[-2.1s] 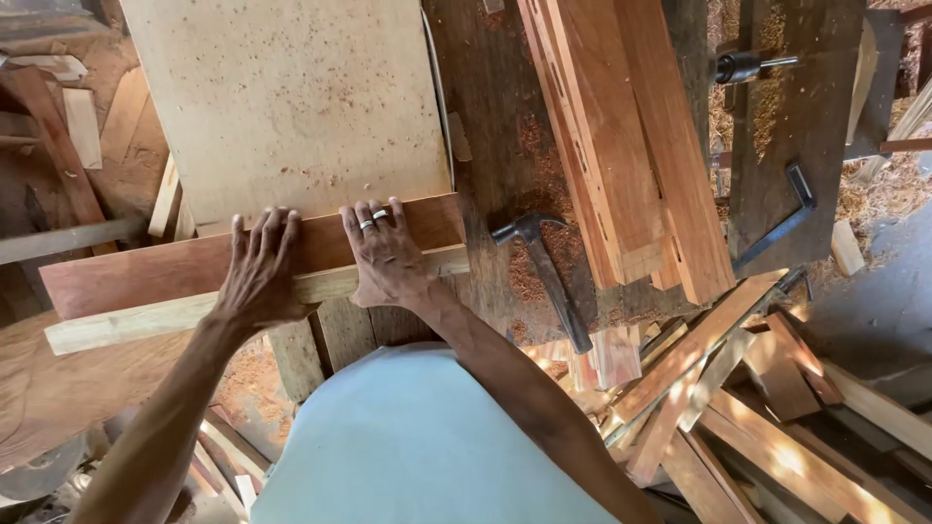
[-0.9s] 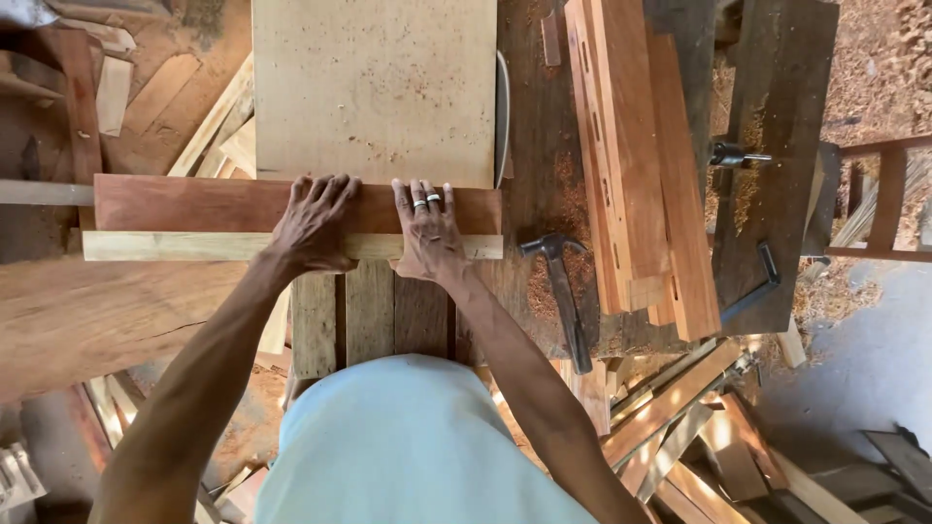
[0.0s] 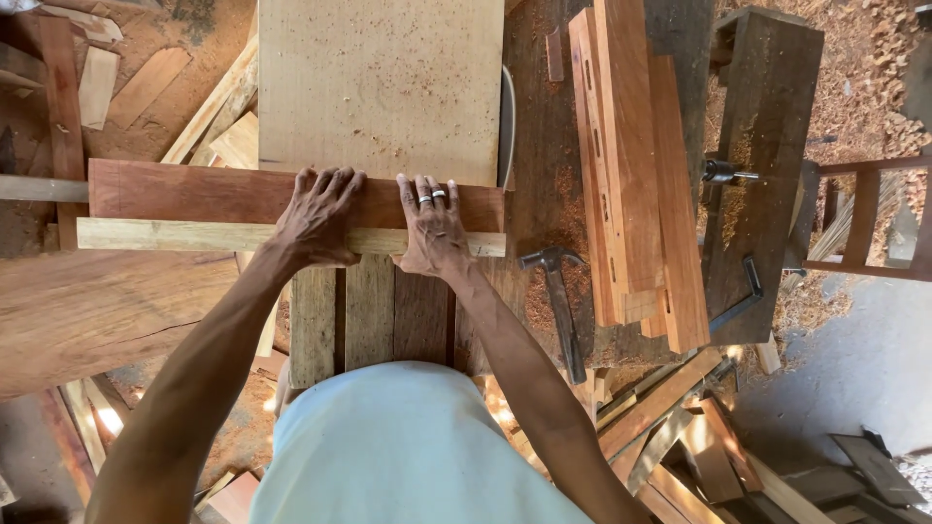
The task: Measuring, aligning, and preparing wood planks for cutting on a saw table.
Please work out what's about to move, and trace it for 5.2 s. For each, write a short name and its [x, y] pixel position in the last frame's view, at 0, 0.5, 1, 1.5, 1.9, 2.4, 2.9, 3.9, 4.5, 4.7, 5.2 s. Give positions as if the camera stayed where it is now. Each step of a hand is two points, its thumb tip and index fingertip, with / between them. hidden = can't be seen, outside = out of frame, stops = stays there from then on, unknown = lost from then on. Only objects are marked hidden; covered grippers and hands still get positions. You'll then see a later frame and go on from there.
reddish-brown wood plank: [297, 198] [301, 200] [322, 192] [325, 191] [314, 213] [304, 213] [327, 210] outside [313, 195] [312, 217] [328, 215]
plywood saw sled with pale fence: [382, 51] outside outside outside [394, 57] [389, 45] outside [454, 33] stops
left hand: [349, 262]/[357, 172] [350, 259]/[351, 169] [360, 251]/[363, 166] [361, 247]/[363, 159] [370, 271]/[373, 183] [357, 266]/[365, 180] [374, 259]/[363, 181] [219, 56]/outside [357, 223]/[367, 152] [353, 245]/[357, 184] [352, 299]/[358, 252]
right hand: [396, 263]/[406, 175] [391, 257]/[398, 170] [399, 251]/[413, 166] [402, 249]/[416, 162] [406, 267]/[415, 189] [399, 271]/[409, 191] [392, 270]/[417, 185] [250, 168]/[290, 145] [410, 221]/[424, 183] [397, 229]/[414, 185] [396, 214]/[408, 184]

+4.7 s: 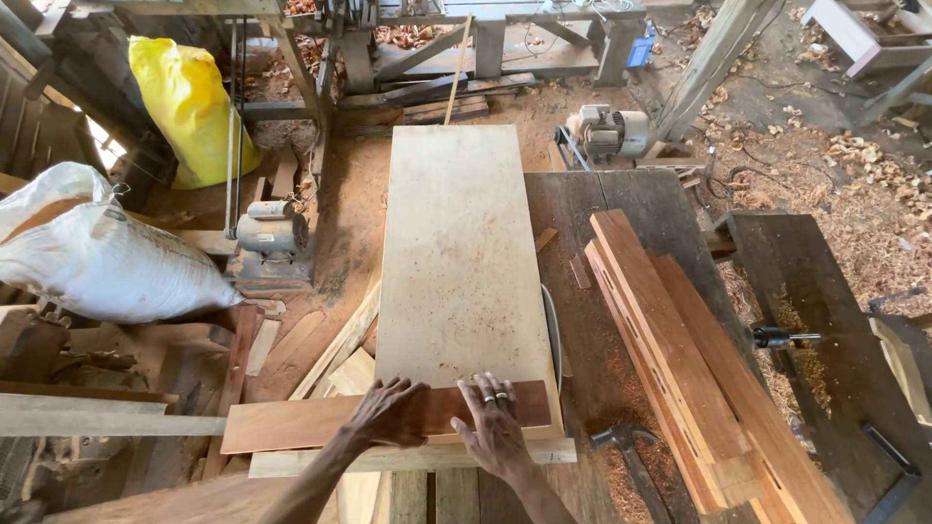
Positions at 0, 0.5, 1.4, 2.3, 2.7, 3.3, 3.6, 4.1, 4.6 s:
reddish-brown wood plank: [387, 416] [400, 415] [410, 422] [394, 417] [386, 427] [371, 427] stops
plywood saw sled with pale fence: [459, 265] [459, 265] [459, 265] [471, 291] [480, 305] [477, 309] [478, 317] stops
left hand: [421, 441]/[424, 386] [420, 499]/[426, 450] [329, 377]/[336, 387] [410, 488]/[402, 400] [359, 405]/[336, 424] [354, 406]/[331, 427] stops
right hand: [454, 418]/[466, 379] [455, 407]/[463, 381] [490, 418]/[482, 397] [474, 455]/[475, 385] [461, 475]/[476, 391] [460, 482]/[477, 396] stops

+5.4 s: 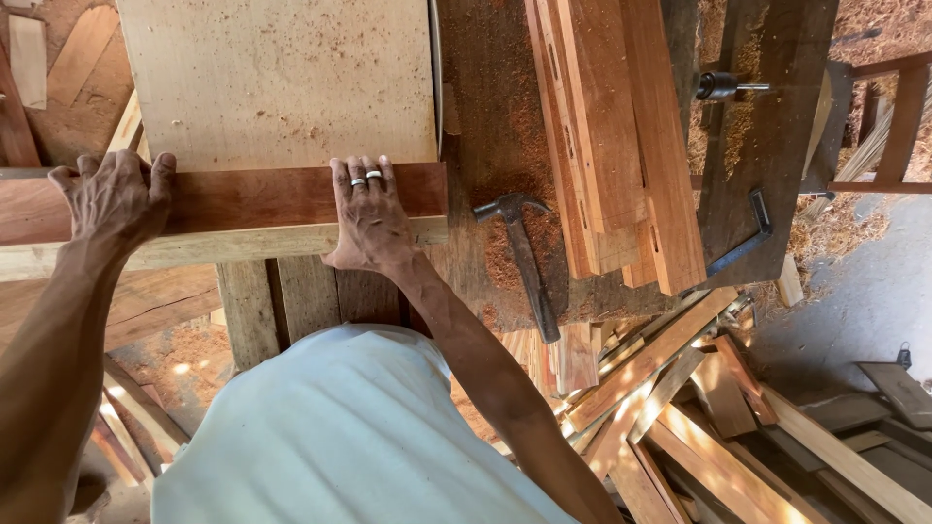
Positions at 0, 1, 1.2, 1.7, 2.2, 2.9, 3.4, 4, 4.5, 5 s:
reddish-brown wood plank: [207, 201] [266, 187] [264, 185] [236, 169] [202, 149] [209, 170] [201, 159] [221, 164] [224, 149] [234, 141]
plywood saw sled with pale fence: [281, 36] outside outside outside outside outside outside outside outside outside
left hand: [170, 167]/[140, 186] [302, 242]/[283, 151] [305, 240]/[278, 147] [308, 227]/[293, 135] [290, 213]/[279, 116] [305, 208]/[288, 112] [295, 220]/[279, 121] [308, 222]/[289, 123] [308, 214]/[295, 117] [316, 206]/[301, 107]
right hand: [328, 264]/[343, 160] [348, 238]/[349, 141] [343, 231]/[345, 134] [336, 218]/[340, 128] [337, 206]/[344, 108] [326, 198]/[359, 67] [412, 201]/outside [711, 79]/[792, 29] [657, 129]/[679, 116] [666, 122]/[674, 118]

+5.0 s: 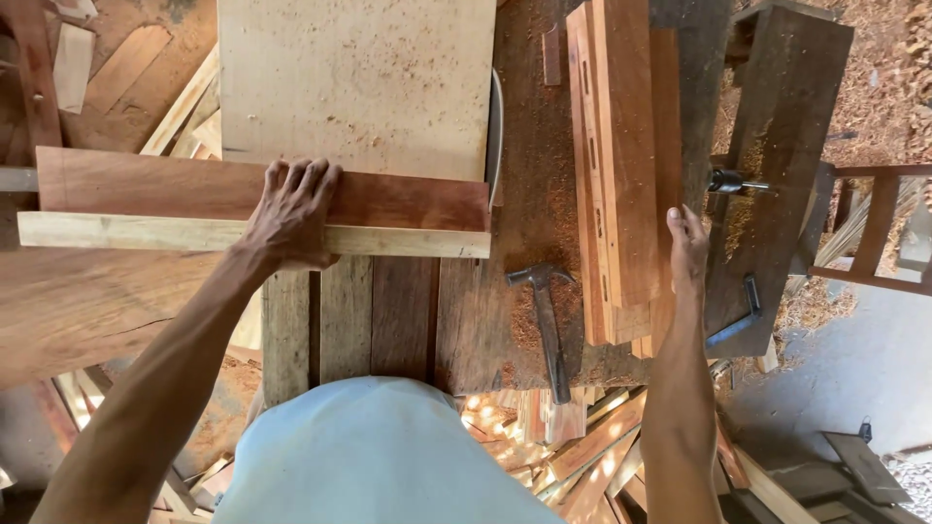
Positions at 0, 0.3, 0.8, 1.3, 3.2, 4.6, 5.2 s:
reddish-brown wood plank: [264, 192] [258, 189] [262, 202] [258, 244] [622, 408] hidden hidden
reddish-brown mortised wood plank: [628, 146] [628, 146] [628, 146] [628, 146] [628, 146] [628, 146] [686, 302]
left hand: [333, 258]/[333, 166] [330, 258]/[332, 161] [332, 264]/[330, 172] [266, 227]/[236, 204] unknown
right hand: [673, 211]/[680, 205] [678, 229]/[687, 223] [686, 247]/[692, 240] [711, 393]/[730, 393] [580, 425]/[571, 432] [639, 289]/[687, 244] [611, 405]/[661, 385]

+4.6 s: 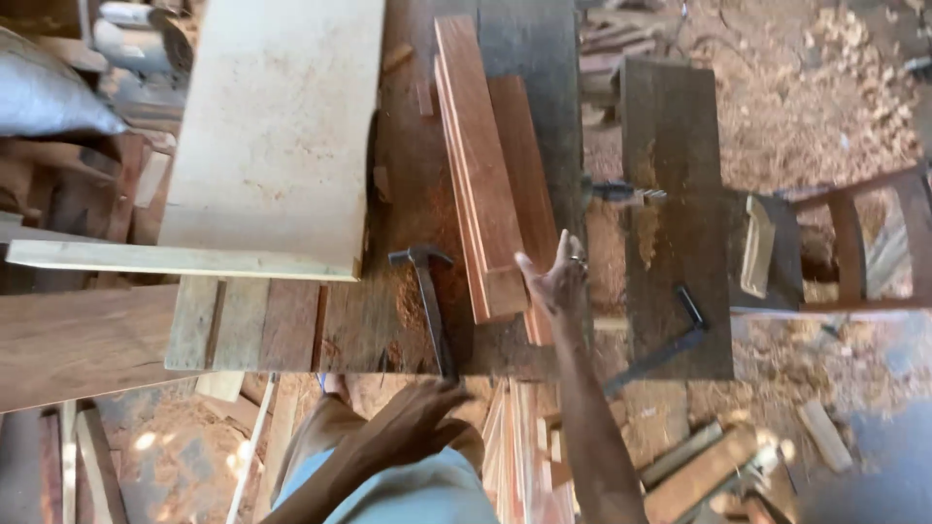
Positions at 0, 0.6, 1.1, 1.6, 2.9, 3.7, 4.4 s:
reddish-brown mortised wood plank: [481, 143] [522, 240] [418, 225] [148, 161] [93, 221] [610, 484] [623, 426]
left hand: [464, 430]/[474, 399] [368, 366]/[383, 342] [369, 272]/[394, 276] [114, 186]/[137, 160] [107, 266]/[127, 226] [392, 375]/[398, 356] [454, 418]/[457, 396]
right hand: [513, 257]/[567, 228] [492, 366]/[551, 354] [382, 392]/[449, 404] [376, 307]/[389, 293] [289, 354]/[340, 296] [546, 506]/outside [584, 447]/[598, 454]

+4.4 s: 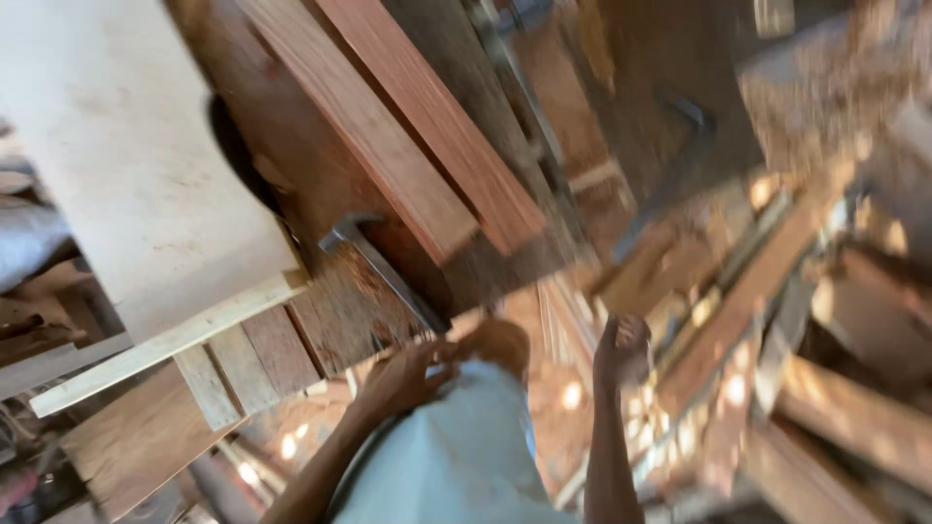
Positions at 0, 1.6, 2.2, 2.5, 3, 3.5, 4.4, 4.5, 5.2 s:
reddish-brown mortised wood plank: [357, 124] outside outside [6, 388] [13, 383] [109, 357] [134, 348] [133, 346] [140, 352]
plywood saw sled with pale fence: [124, 146] [124, 146] [132, 255] [177, 241] [131, 239] [131, 239] [142, 231] stops
left hand: [459, 363]/[455, 338] [64, 500]/[40, 428] outside outside [119, 384]/[106, 340] [180, 339]/[171, 318] [119, 341]/[115, 332] [100, 337]/[115, 335] [105, 327]/[119, 365]
right hand: [610, 308]/[627, 307] [171, 440]/[118, 415] [75, 428]/[74, 401] [189, 352]/[212, 346] [234, 410]/[255, 376] [187, 395]/[200, 358] [205, 363]/[170, 295] [208, 357]/[165, 293] [210, 365]/[166, 296]

